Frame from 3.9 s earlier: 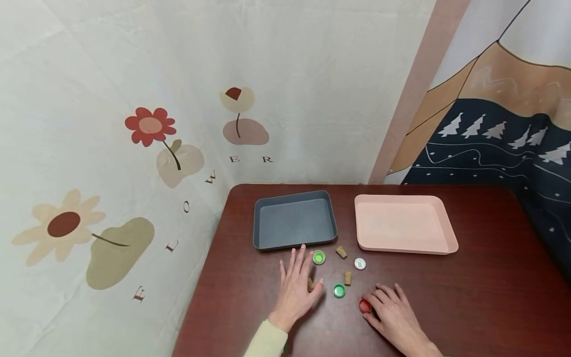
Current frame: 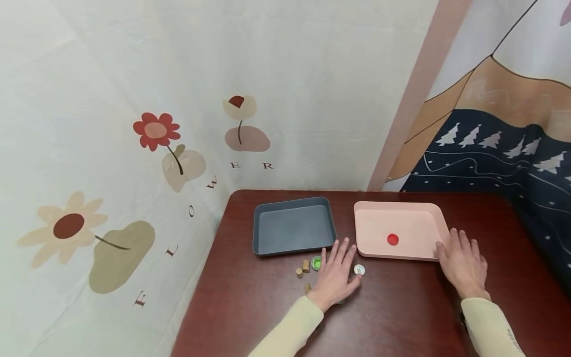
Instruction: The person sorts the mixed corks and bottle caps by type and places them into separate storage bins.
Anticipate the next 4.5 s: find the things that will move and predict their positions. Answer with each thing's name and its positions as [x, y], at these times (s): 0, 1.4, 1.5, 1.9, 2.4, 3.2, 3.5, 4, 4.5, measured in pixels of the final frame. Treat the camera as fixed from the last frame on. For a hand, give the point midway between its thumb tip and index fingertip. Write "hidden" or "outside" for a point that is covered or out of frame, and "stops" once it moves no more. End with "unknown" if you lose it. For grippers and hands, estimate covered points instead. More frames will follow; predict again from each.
dark green bottle cap: [339, 297] [339, 297] [339, 297] [339, 297] [339, 297] [339, 297] [339, 295] [345, 285] [357, 265]
pink tray: [402, 230] [388, 235] stops
left hand: [350, 261] [309, 273] [311, 274] [325, 283] [338, 292] [331, 300] [330, 298] [337, 286] [349, 264]
right hand: [440, 236] [422, 246] stops

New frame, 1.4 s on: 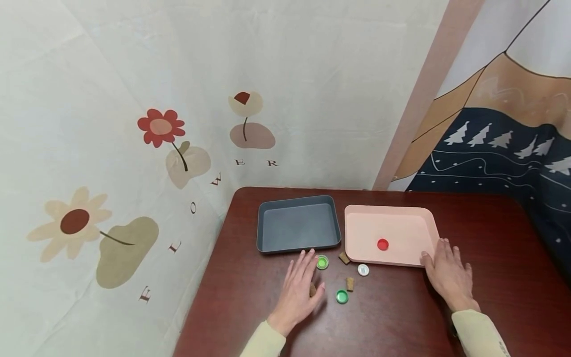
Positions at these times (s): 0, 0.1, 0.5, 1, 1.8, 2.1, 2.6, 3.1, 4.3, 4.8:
dark green bottle cap: [342, 297] [342, 297] [342, 297] [342, 297] [343, 297] [342, 294] [348, 284] [361, 264] [368, 243] [365, 243]
left hand: [313, 272] [315, 273] [328, 282] [342, 292] [335, 299] [333, 297] [340, 286] [353, 264] [360, 243] [360, 239]

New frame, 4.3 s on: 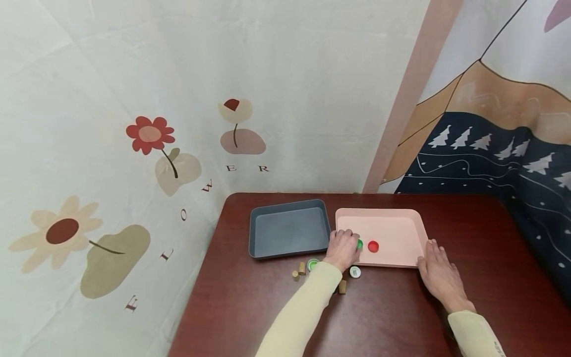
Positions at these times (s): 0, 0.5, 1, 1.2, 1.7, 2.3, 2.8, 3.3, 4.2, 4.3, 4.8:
left hand: [351, 245] [351, 242] [338, 250] [329, 255] [310, 262] [305, 267] [308, 266] stops

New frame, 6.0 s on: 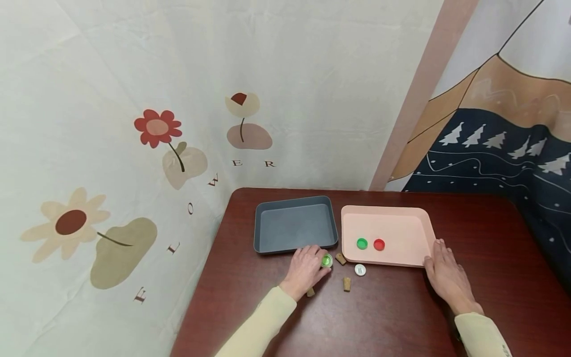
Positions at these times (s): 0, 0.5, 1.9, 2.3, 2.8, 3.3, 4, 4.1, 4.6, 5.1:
lime green bottle cap: [327, 261] [344, 253] [358, 253] stops
left hand: [321, 262] [339, 255] [355, 251] [334, 246] [314, 250] [310, 256] [336, 267] stops

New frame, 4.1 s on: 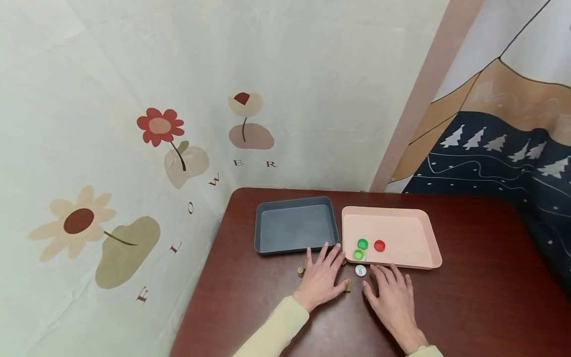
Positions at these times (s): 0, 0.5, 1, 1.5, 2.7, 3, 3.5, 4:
white bottle cap: [360, 270] [360, 270] [361, 270] [359, 273] [376, 275] [385, 272] [398, 258] [399, 248]
right hand: [361, 277] [358, 275] [355, 273] [352, 276] [370, 276] [379, 273] [391, 259] [391, 250]

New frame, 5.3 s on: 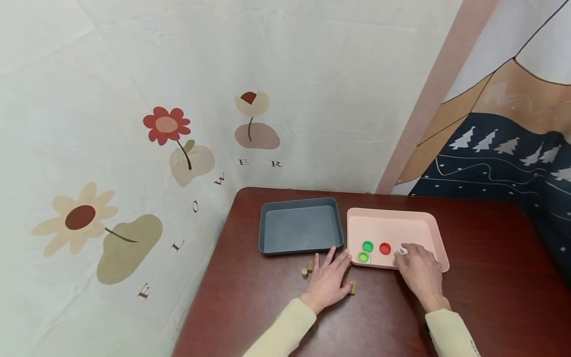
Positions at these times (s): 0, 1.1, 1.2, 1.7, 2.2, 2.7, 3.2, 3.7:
left hand: [344, 270] [323, 265] [322, 265] [310, 261] [295, 260] [288, 264] [294, 268] [295, 270]
right hand: [394, 251] [381, 262] [378, 263] [358, 262] [336, 255] [330, 251] [334, 256] [343, 255]

